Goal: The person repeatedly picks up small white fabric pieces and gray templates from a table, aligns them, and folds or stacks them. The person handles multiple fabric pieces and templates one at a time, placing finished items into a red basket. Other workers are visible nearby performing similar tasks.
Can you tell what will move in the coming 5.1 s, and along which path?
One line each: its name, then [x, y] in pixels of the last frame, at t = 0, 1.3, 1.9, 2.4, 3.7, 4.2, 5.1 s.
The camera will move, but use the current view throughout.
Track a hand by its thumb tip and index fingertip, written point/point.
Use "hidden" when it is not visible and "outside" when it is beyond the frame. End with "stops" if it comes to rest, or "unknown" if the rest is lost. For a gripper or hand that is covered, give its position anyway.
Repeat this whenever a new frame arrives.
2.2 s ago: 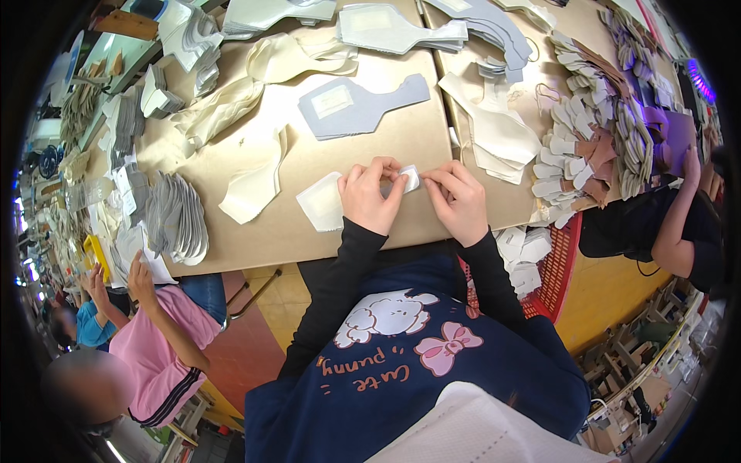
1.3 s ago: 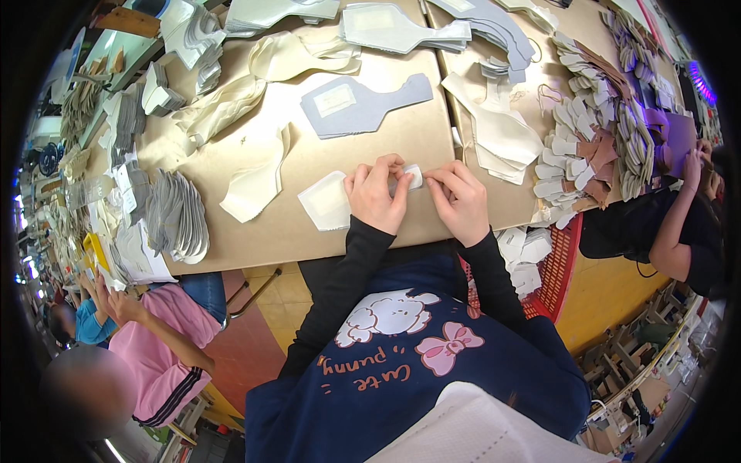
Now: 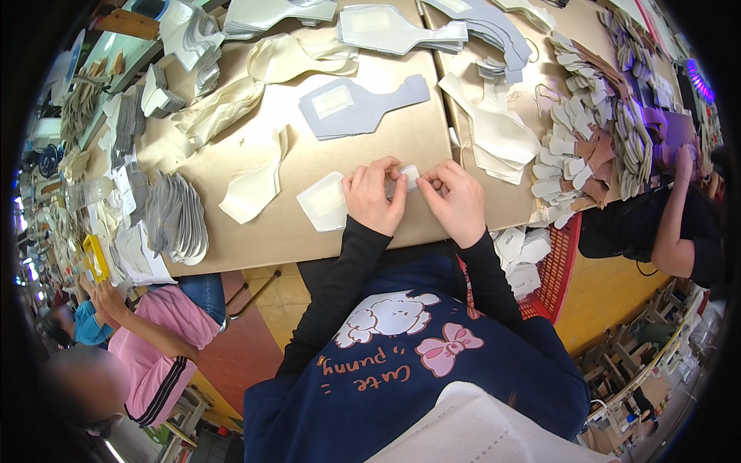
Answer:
left hand: [402, 178]/[397, 164] [382, 222]/[384, 197] [400, 189]/[398, 174] [400, 190]/[395, 188] [403, 191]/[400, 185] [403, 189]/[400, 178] unknown
right hand: [421, 182]/[428, 185] [424, 197]/[421, 163] [430, 187]/[429, 167] [429, 187]/[422, 169] [431, 193]/[431, 186] stops

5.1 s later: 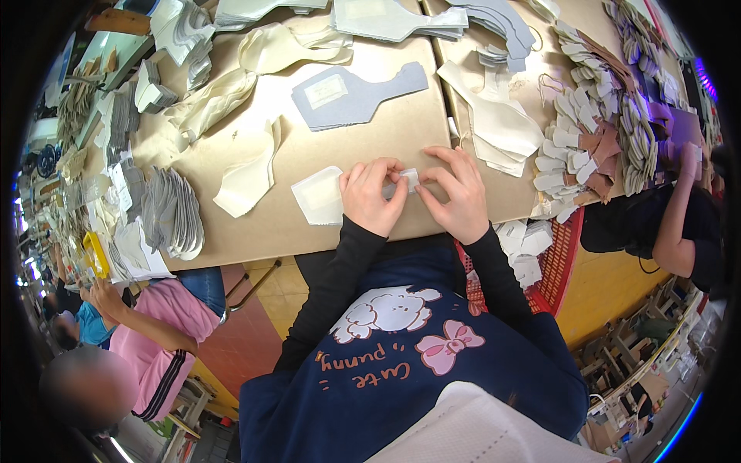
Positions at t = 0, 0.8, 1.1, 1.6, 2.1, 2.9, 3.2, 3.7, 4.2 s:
white fabric piece layered on gray backing: [330, 193] [327, 186] [327, 187] [333, 186] [340, 190] [330, 182] [322, 187] [362, 219] [384, 206]
right hand: [424, 186]/[428, 178] [423, 186]/[413, 170] [423, 186]/[411, 170] [427, 186]/[406, 171] [414, 185]/[409, 157] unknown

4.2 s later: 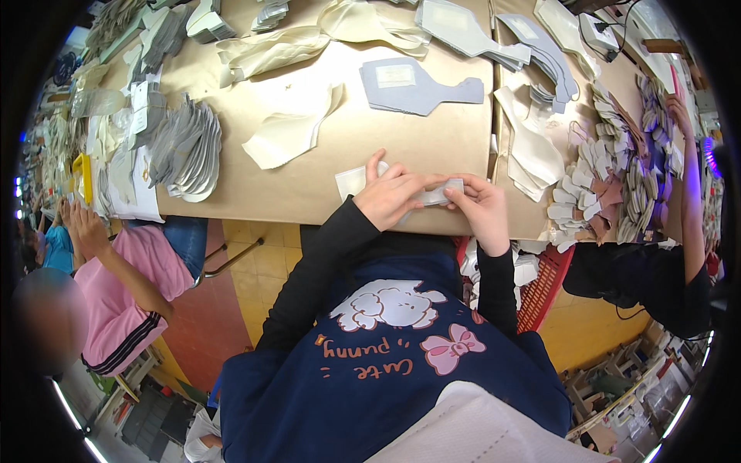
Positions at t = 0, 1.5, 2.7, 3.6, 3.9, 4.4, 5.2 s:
white fabric piece layered on gray backing: [411, 199] [401, 199] [380, 181] [386, 199] [383, 196] [374, 194] [380, 199]
left hand: [417, 208]/[439, 176] [386, 212]/[399, 180] [404, 218]/[417, 202] [348, 226]/[348, 215] [365, 230]/[364, 211] [367, 223]/[361, 206] [367, 222]/[363, 207]
right hand: [449, 188]/[446, 174] [442, 218]/[430, 203] [442, 197]/[449, 191] [447, 200]/[461, 165] [410, 211]/[424, 173] [383, 196]/[379, 164] [384, 207]/[393, 166]

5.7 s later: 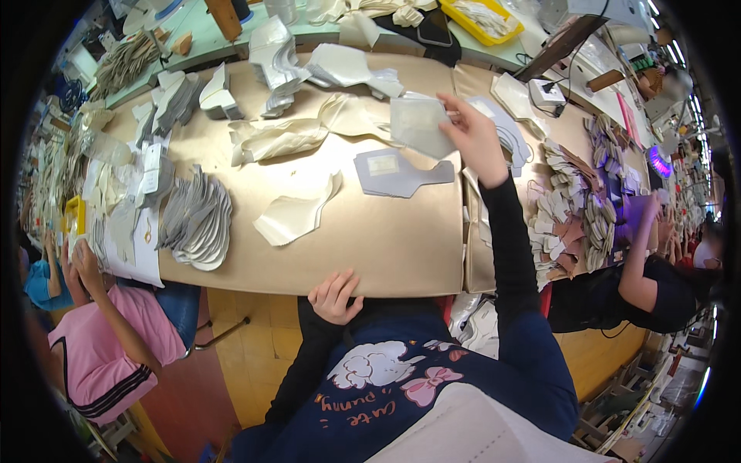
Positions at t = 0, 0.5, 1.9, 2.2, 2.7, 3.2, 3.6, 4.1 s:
gray template with white patch: [395, 174] [395, 174] [395, 174] [395, 174] [395, 174] [393, 173] [407, 195] [384, 243]
left hand: [360, 293]/[353, 278] [357, 295]/[351, 281] [355, 297]/[348, 282] [356, 297]/[348, 282] [360, 295]/[352, 280] [363, 292]/[356, 278] [356, 289]/[351, 276] [322, 217]/[309, 210]
right hand: [441, 129]/[439, 98] [461, 137]/[460, 129] [456, 132]/[458, 129] [452, 135]/[456, 132] [457, 131]/[458, 128] [405, 192]/[405, 159] [424, 222]/[425, 196] [389, 265]/[381, 249]

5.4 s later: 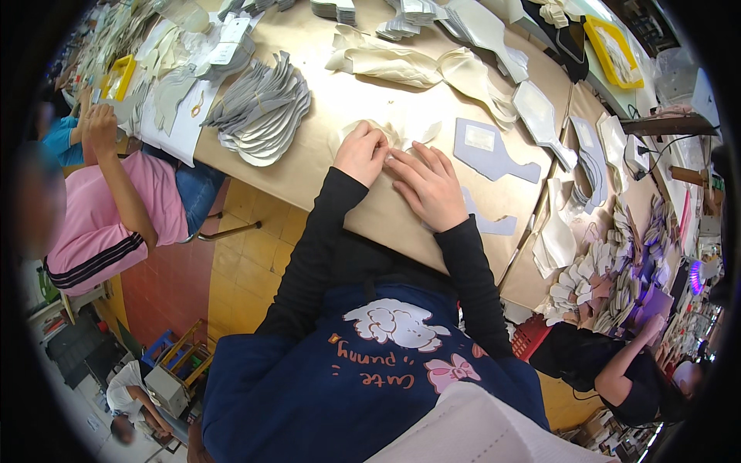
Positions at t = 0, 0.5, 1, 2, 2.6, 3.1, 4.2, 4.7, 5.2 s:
cream fabric piece: [384, 140] [241, 171] [458, 223] [444, 230] [449, 206] stops
left hand: [386, 148]/[382, 148] [237, 185]/[236, 171] [430, 216]/[434, 206] [408, 216]/[417, 195] [420, 208]/[422, 191] [419, 205]/[423, 188] [425, 211]/[428, 191] [425, 213]/[428, 203] [424, 216]/[429, 202]
right hand: [400, 181]/[395, 162] [406, 184]/[406, 164] [463, 229]/[459, 205] [453, 247]/[440, 230] [449, 223]/[451, 202] stops

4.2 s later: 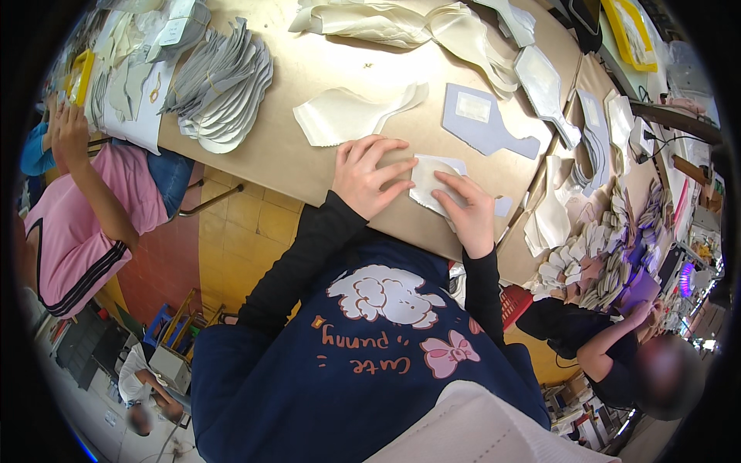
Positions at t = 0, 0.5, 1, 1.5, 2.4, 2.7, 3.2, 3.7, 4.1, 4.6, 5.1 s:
cream fabric piece: [434, 183] [436, 183] [435, 182] [443, 187] [452, 190] [452, 191] [432, 176] [432, 174] stops
left hand: [409, 184]/[413, 162] [409, 186]/[413, 175] [408, 190]/[413, 175] [408, 184]/[414, 157] [442, 202]/[456, 170] [443, 203]/[462, 183] [479, 206]/[492, 189] [485, 196]/[488, 183] [488, 196]/[477, 192] stops
right hand: [437, 195]/[439, 174] [437, 193]/[439, 173] [436, 191]/[438, 171] [468, 202]/[464, 195] [497, 213]/[498, 197] [497, 204]/[498, 192] [498, 204]/[502, 191] [503, 220]/[506, 213] [494, 213]/[494, 214] [495, 210]/[494, 217] [494, 206]/[495, 212]

